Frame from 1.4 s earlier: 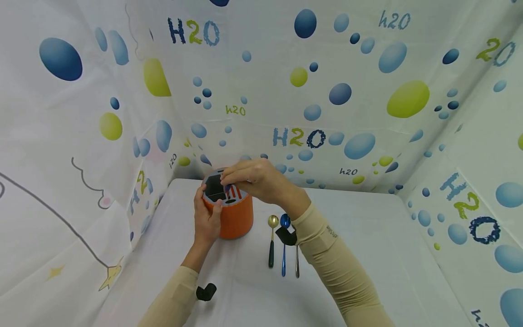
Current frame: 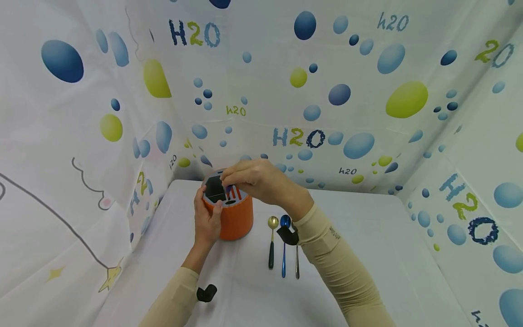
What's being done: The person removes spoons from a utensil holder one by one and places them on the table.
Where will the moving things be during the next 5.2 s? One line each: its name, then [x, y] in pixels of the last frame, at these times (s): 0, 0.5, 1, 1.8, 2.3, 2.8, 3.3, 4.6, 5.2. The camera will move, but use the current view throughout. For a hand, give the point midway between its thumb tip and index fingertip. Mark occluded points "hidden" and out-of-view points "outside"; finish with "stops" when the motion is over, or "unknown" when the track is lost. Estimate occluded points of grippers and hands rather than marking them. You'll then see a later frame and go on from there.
purple metallic spoon: [230, 190] [232, 192] [234, 190] [238, 186] [245, 184] [252, 187] [259, 191] [274, 206] [280, 213]
right hand: [221, 185] [223, 184] [228, 180] [236, 164] [241, 162] [244, 161] [249, 160] [262, 170] [268, 178]

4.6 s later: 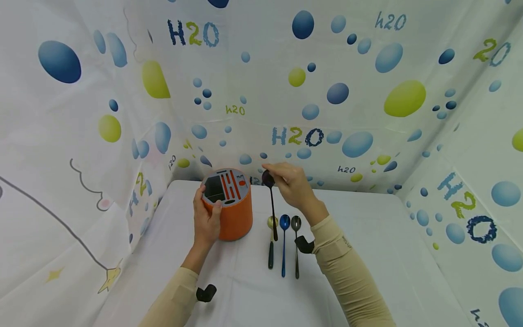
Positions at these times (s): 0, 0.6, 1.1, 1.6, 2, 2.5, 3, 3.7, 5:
purple metallic spoon: [272, 205] [278, 213] [283, 216] [288, 224] [292, 229] [295, 233] [299, 236] [304, 243] [308, 245]
right hand: [260, 169] [267, 177] [274, 184] [278, 189] [283, 193] [286, 197] [290, 201] [296, 210] [300, 214]

